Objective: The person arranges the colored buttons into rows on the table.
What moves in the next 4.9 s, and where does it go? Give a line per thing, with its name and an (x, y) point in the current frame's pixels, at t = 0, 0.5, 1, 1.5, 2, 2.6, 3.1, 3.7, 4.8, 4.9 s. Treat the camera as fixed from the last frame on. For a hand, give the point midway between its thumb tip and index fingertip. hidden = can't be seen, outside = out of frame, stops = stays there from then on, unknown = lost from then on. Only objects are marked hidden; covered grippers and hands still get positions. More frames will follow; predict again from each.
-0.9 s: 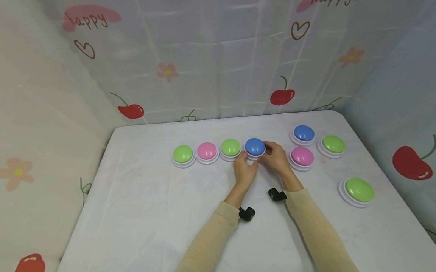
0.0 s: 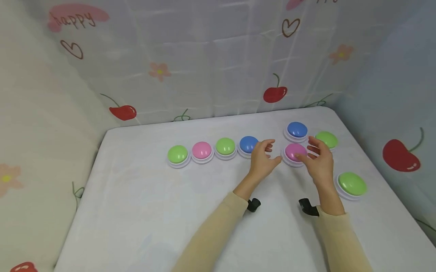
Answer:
pink push button with white base: (295, 153) (295, 153) (296, 153) (293, 157) (281, 155) (251, 158) (216, 168) (188, 173) (176, 178) (176, 178)
left hand: (280, 149) (287, 149) (288, 154) (286, 157) (275, 155) (244, 161) (211, 171) (183, 178) (169, 182) (169, 182)
right hand: (305, 145) (310, 156) (304, 159) (301, 161) (290, 157) (259, 161) (224, 169) (196, 175) (186, 180) (186, 180)

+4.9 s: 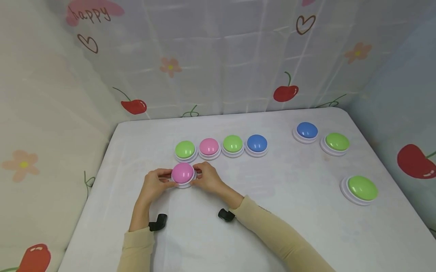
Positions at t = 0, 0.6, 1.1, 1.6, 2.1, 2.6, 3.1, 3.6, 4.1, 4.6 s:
left hand: (177, 177) (176, 177) (176, 177) (177, 177) (177, 177) (177, 177) (205, 169) (288, 162) (323, 171) (327, 179)
right hand: (193, 176) (193, 176) (193, 176) (193, 176) (194, 175) (196, 175) (235, 175) (320, 169) (380, 181) (369, 188)

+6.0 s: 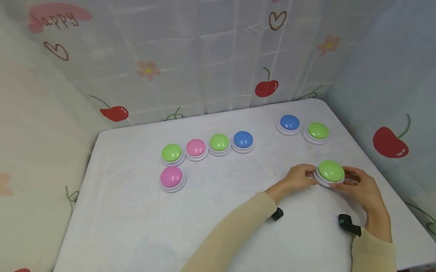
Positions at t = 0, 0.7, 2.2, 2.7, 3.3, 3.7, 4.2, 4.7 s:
green push button with white base: (330, 172) (306, 165) (220, 165) (207, 166) (201, 169) stops
left hand: (320, 175) (298, 167) (216, 172) (203, 174) (199, 180) (197, 181) (196, 182) (203, 182)
right hand: (338, 176) (316, 168) (229, 166) (214, 166) (209, 168) (207, 170) (206, 171) (212, 171)

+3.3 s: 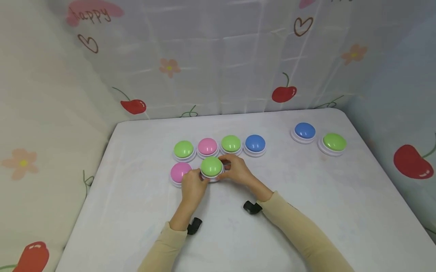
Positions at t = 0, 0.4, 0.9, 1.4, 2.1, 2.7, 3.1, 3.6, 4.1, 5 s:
green push button with white base: (334, 143) (334, 143) (334, 143) (334, 143) (334, 143) (333, 142) (333, 143) (333, 146) (317, 155) (274, 161)
left hand: (209, 179) (207, 179) (205, 180) (213, 180) (270, 172) (289, 173) (287, 172) (288, 170) (298, 161) (267, 164)
right hand: (219, 168) (217, 170) (216, 170) (222, 170) (328, 144) (340, 144) (339, 145) (339, 148) (324, 157) (280, 163)

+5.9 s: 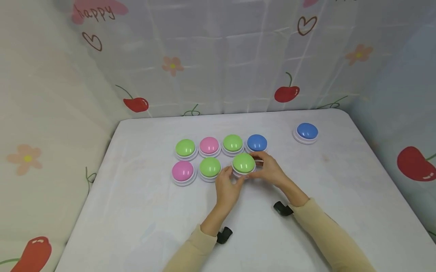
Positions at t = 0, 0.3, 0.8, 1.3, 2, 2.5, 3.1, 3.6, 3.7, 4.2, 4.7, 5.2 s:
left hand: (242, 171) (241, 172) (238, 173) (236, 174) (236, 177) (266, 181) (293, 178) (293, 178) (292, 178) (289, 174) (287, 170) (285, 167)
right hand: (249, 165) (246, 165) (244, 166) (243, 167) (243, 166) (274, 155) (318, 131) (313, 133) (312, 133) (312, 136) (316, 137) (316, 137)

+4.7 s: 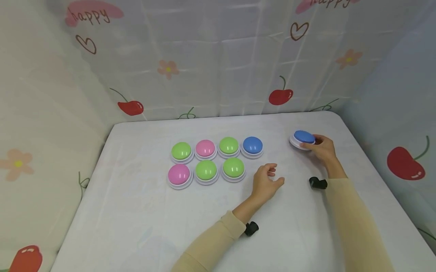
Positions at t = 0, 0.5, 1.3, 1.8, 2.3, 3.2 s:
blue push button with white base: (303, 139) (303, 139) (290, 150) (279, 157) (266, 166) (262, 168)
left hand: (282, 172) (281, 168) (283, 154) (274, 162) (263, 171) (260, 176)
right hand: (309, 139) (310, 139) (295, 151) (284, 158) (271, 167) (266, 168)

